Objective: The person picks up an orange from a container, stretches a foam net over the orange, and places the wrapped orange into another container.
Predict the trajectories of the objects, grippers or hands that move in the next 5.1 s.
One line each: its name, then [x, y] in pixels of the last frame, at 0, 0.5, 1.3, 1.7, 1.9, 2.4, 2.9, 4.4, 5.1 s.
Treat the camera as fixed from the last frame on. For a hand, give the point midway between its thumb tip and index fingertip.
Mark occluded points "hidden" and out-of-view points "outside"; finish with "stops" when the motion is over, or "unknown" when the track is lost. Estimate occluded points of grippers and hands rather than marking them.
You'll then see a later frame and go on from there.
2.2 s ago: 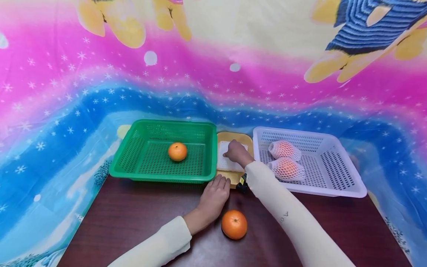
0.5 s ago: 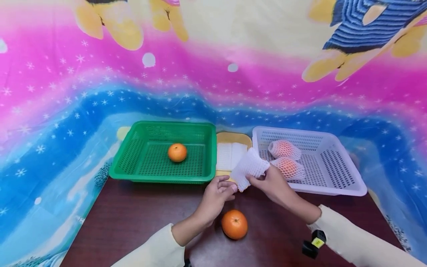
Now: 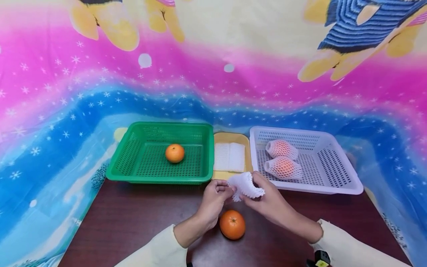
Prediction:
white foam net: [245, 186] [245, 195] [234, 206] [233, 212] [237, 206] [240, 193] [235, 210] [232, 222] [229, 222]
left hand: [235, 187] [236, 192] [239, 199] [237, 201] [235, 196] [227, 187] [220, 199] [218, 210] [223, 222]
right hand: [244, 191] [247, 197] [240, 200] [241, 201] [243, 200] [257, 191] [250, 199] [247, 212] [244, 219]

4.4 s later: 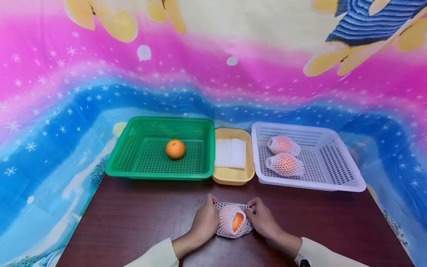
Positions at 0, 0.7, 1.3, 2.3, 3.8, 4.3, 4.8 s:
orange: [233, 221] [231, 220] [230, 219] [232, 218] [234, 202] [242, 199] [292, 142]
white foam net: [233, 220] [230, 219] [231, 218] [232, 216] [236, 204] [243, 201] [292, 141]
left hand: [219, 207] [224, 219] [225, 219] [231, 215] [235, 197] [240, 191] [264, 178]
right hand: [248, 209] [245, 216] [239, 217] [236, 217] [241, 201] [248, 197] [297, 144]

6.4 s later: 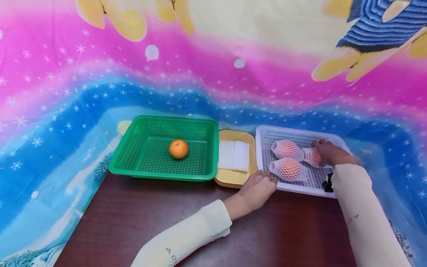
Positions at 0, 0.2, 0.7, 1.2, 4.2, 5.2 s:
orange: [178, 149] [178, 149] [178, 149] [178, 149] [180, 140] [230, 169]
left hand: [274, 185] [274, 185] [278, 183] [238, 184] [164, 175] [231, 171]
right hand: [318, 158] [318, 158] [315, 153] [292, 146] [180, 140] [232, 171]

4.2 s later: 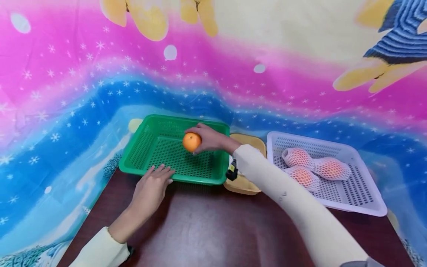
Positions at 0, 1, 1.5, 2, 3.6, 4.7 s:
orange: [192, 142] [248, 176] [253, 203] [246, 217] [243, 219] [243, 220]
white foam net: [271, 163] [271, 163] [271, 163] [271, 163] [253, 166] [254, 155]
left hand: [175, 176] [246, 177] [251, 203] [247, 216] [244, 219] [244, 219]
right hand: [192, 142] [247, 177] [254, 206] [246, 218] [251, 160] [251, 152]

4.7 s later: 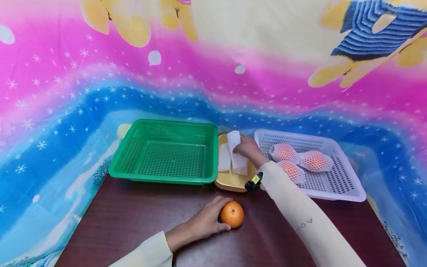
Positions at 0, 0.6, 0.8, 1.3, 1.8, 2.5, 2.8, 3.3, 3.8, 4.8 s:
white foam net: [237, 151] [241, 164] [243, 169] [246, 183] [237, 191] [233, 201] [235, 199] [243, 192] [237, 208] [236, 209]
left hand: [234, 214] [235, 213] [234, 213] [232, 199] [227, 189] [231, 201] [234, 199] [226, 191] [221, 203] [222, 201]
right hand: [238, 150] [240, 163] [240, 169] [241, 184] [239, 198] [233, 200] [235, 199] [252, 193] [245, 203] [249, 204]

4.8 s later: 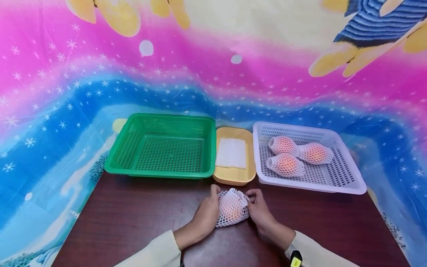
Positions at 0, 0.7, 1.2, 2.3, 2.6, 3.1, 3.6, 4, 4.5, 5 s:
orange: [232, 210] [233, 210] [232, 212] [233, 210] [233, 209] [236, 201] [238, 192] [243, 192] [293, 161] hidden
white foam net: [232, 208] [233, 207] [232, 209] [233, 208] [233, 208] [235, 200] [238, 195] [242, 194] [292, 161] hidden
left hand: [220, 196] [226, 206] [227, 214] [232, 208] [231, 207] [235, 197] [235, 188] [240, 188] [256, 177] unknown
right hand: [248, 199] [244, 208] [239, 215] [237, 208] [236, 209] [239, 200] [243, 192] [247, 191] [294, 164] unknown

